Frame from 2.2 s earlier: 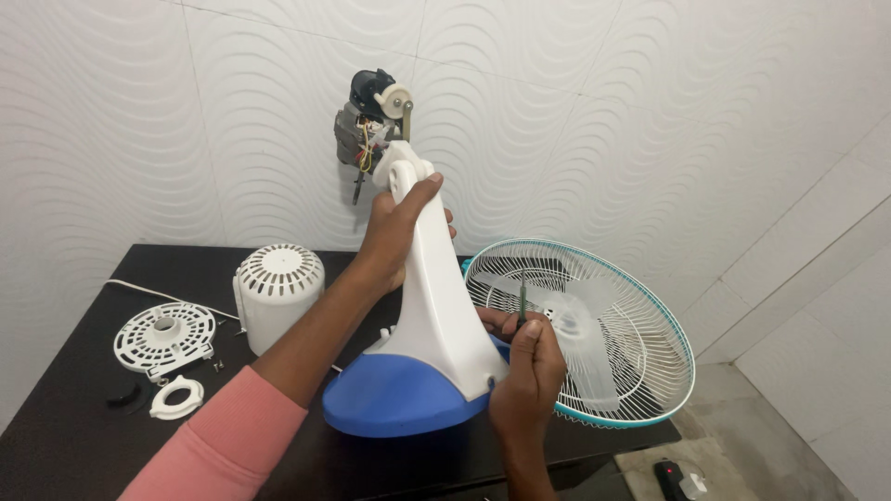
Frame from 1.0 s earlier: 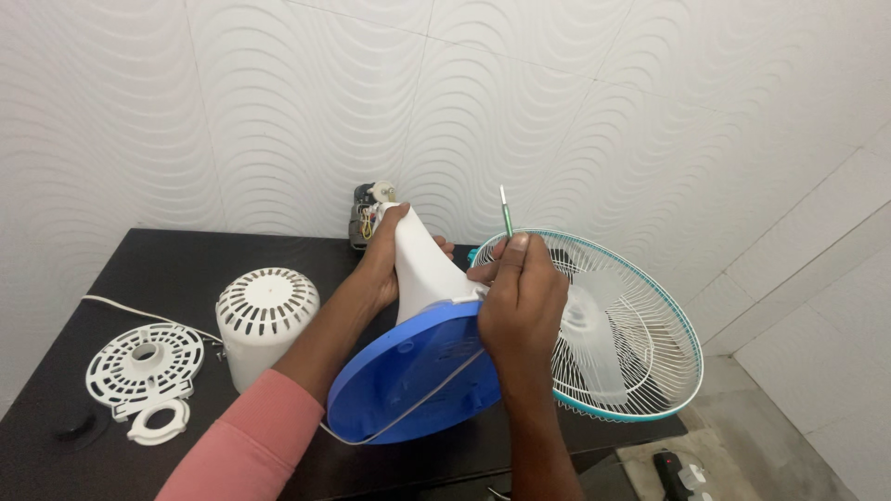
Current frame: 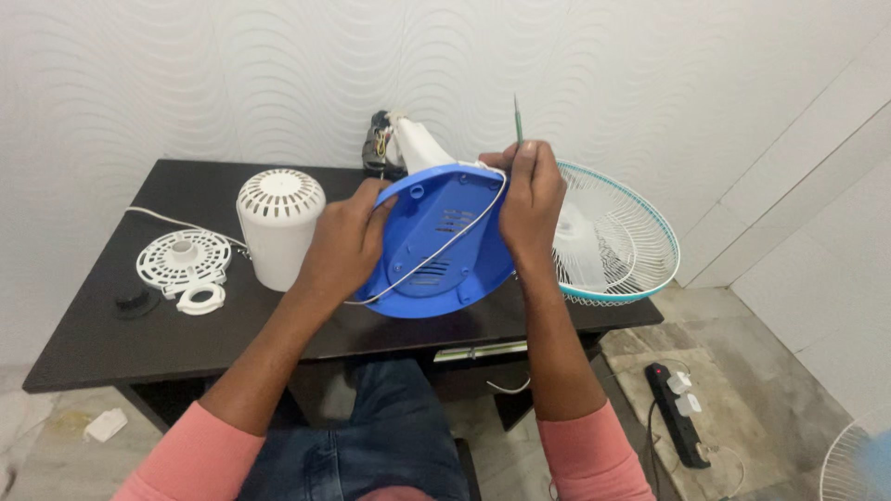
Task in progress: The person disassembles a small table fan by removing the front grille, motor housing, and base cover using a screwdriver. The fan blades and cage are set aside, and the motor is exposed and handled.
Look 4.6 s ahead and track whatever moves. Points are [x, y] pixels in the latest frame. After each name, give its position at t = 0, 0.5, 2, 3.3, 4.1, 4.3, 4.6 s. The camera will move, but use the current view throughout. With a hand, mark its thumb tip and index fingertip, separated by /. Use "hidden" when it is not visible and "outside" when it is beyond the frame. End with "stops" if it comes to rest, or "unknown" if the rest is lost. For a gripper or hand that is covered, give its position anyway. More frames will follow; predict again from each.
green-handled screwdriver: [519, 138] [522, 162] [547, 262] [478, 241] [462, 266] [443, 257] [430, 247]
left hand: [395, 196]/[394, 189] [396, 184]/[397, 180] [367, 215]/[350, 202] [385, 254]/[376, 250] stops
right hand: [531, 139]/[505, 159] [530, 165]/[510, 176] [538, 257]/[546, 251] [474, 245]/[486, 239] [450, 262]/[460, 258] [430, 251]/[444, 254] [418, 240]/[432, 244]

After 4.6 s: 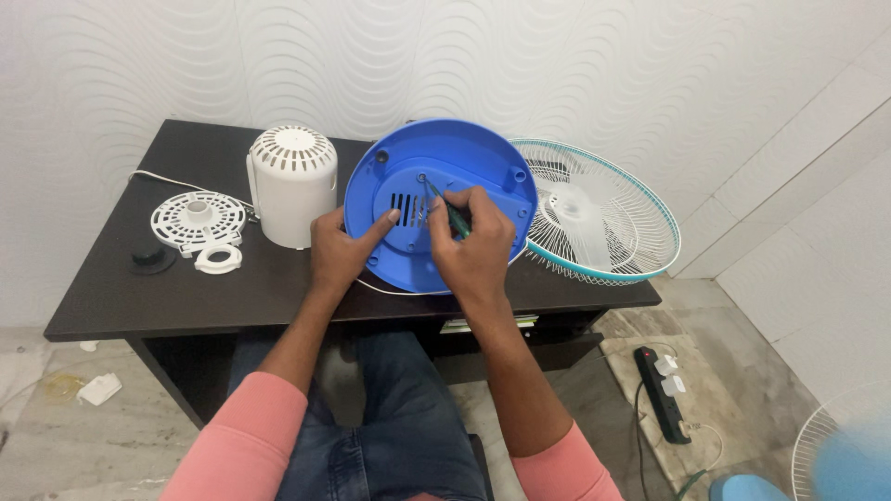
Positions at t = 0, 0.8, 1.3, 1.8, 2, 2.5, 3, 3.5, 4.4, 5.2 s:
right hand: [436, 200]/[448, 205] [432, 193]/[446, 202] [422, 191]/[438, 215] [428, 197]/[439, 215] [439, 195]/[443, 217] [437, 197]/[444, 215] [437, 199]/[444, 219] stops

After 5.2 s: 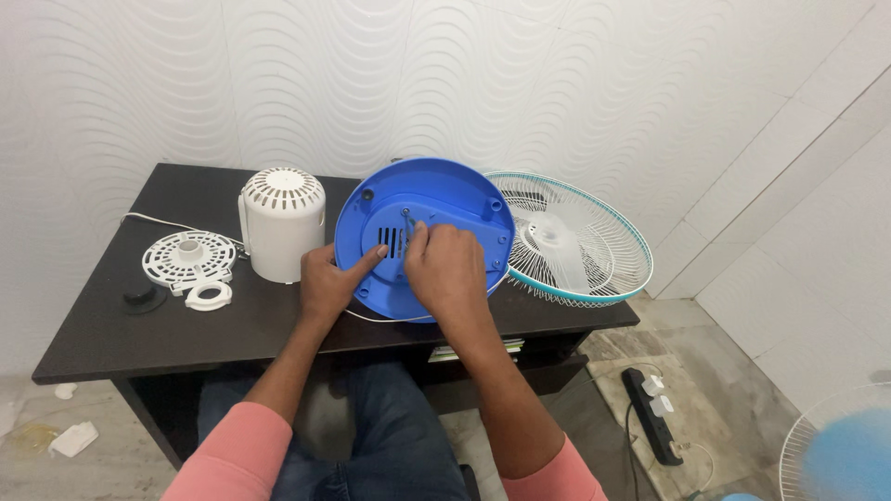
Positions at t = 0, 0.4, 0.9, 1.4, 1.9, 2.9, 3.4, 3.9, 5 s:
green-handled screwdriver: [419, 230] [415, 232] [423, 239] [423, 236] [421, 236] [416, 235] [424, 234] [441, 245] [440, 247]
left hand: [383, 251]/[371, 251] [384, 253]/[369, 250] [382, 241]/[320, 195] [410, 235]/[414, 198] [409, 234]/[414, 198] [408, 236]/[413, 195] [418, 233]/[422, 199] stops
right hand: [416, 224]/[423, 253] [401, 236]/[411, 243] [418, 238]/[422, 243] [416, 233]/[424, 245] [425, 233]/[407, 241] [418, 235]/[399, 241] [419, 246]/[418, 240] [438, 247]/[446, 231] [434, 241]/[439, 244]

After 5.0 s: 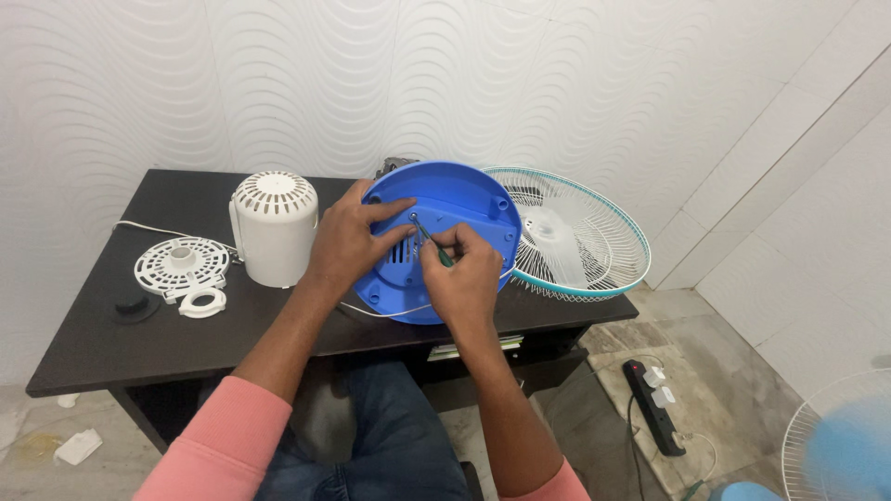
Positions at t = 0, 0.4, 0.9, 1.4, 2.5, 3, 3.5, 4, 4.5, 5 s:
left hand: [412, 233]/[412, 202] [412, 233]/[413, 202] [413, 233]/[415, 203] [414, 235]/[414, 201] [402, 234]/[389, 180] [403, 228]/[369, 179] [404, 227]/[376, 197] stops
right hand: [430, 241]/[435, 243] [425, 235]/[428, 248] [422, 242]/[428, 248] [431, 239]/[432, 235] [446, 247]/[436, 273] [441, 244]/[432, 264] [433, 239]/[428, 268] [436, 230]/[422, 275] [423, 236]/[427, 265] [426, 230]/[424, 260]

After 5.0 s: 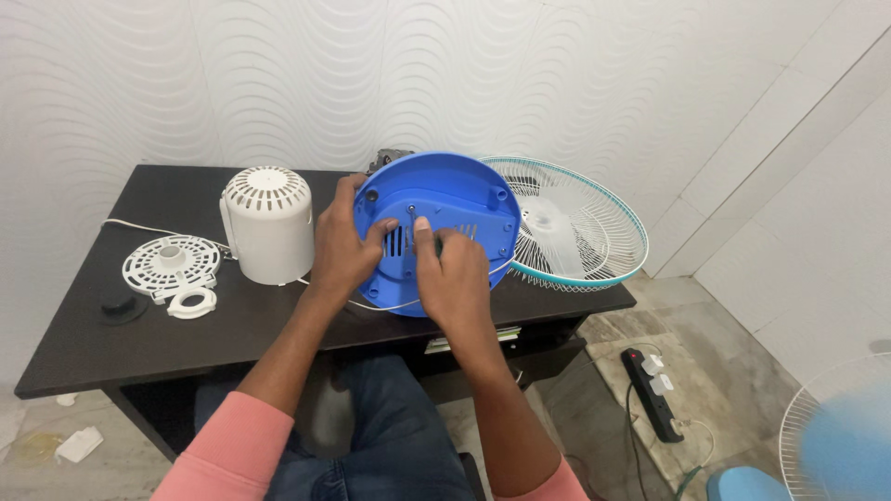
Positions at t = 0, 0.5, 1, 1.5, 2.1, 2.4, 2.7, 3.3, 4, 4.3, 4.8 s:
right hand: [419, 223]/[418, 253] [414, 232]/[422, 247] [424, 222]/[427, 255] [415, 231]/[425, 245] [420, 227]/[427, 256] [413, 228]/[424, 250] [415, 235]/[424, 241] [437, 225]/[425, 245] [423, 225]/[402, 232] [420, 232]/[407, 241] [424, 228]/[435, 230]

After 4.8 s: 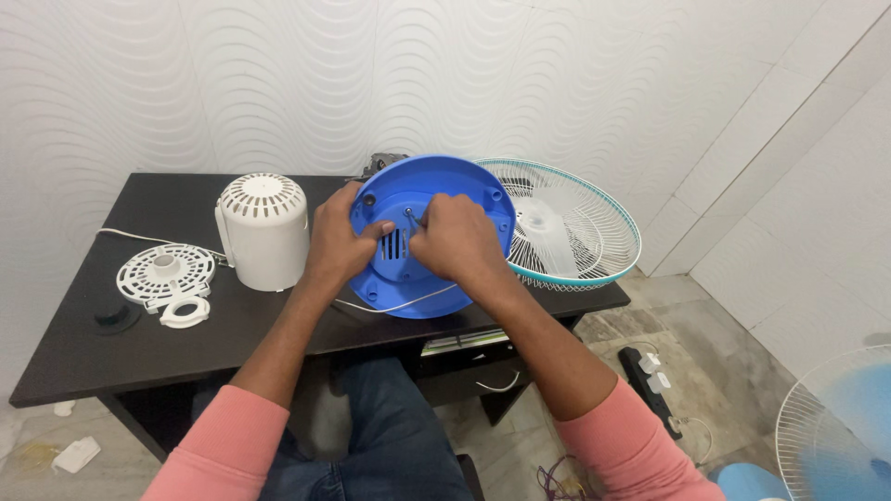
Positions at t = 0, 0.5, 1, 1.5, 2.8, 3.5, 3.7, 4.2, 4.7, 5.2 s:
green-handled screwdriver: [420, 224] [419, 228] [437, 239] [432, 236] [428, 247] [421, 231] [421, 223] [417, 226] [434, 247] [418, 239]
right hand: [421, 229]/[432, 231] [421, 240]/[431, 243] [427, 236]/[431, 239] [422, 232]/[423, 242] [427, 230]/[416, 242] [418, 225]/[406, 238] [418, 226]/[422, 233] [417, 247]/[424, 244] [430, 228]/[405, 229] [417, 232]/[400, 226]

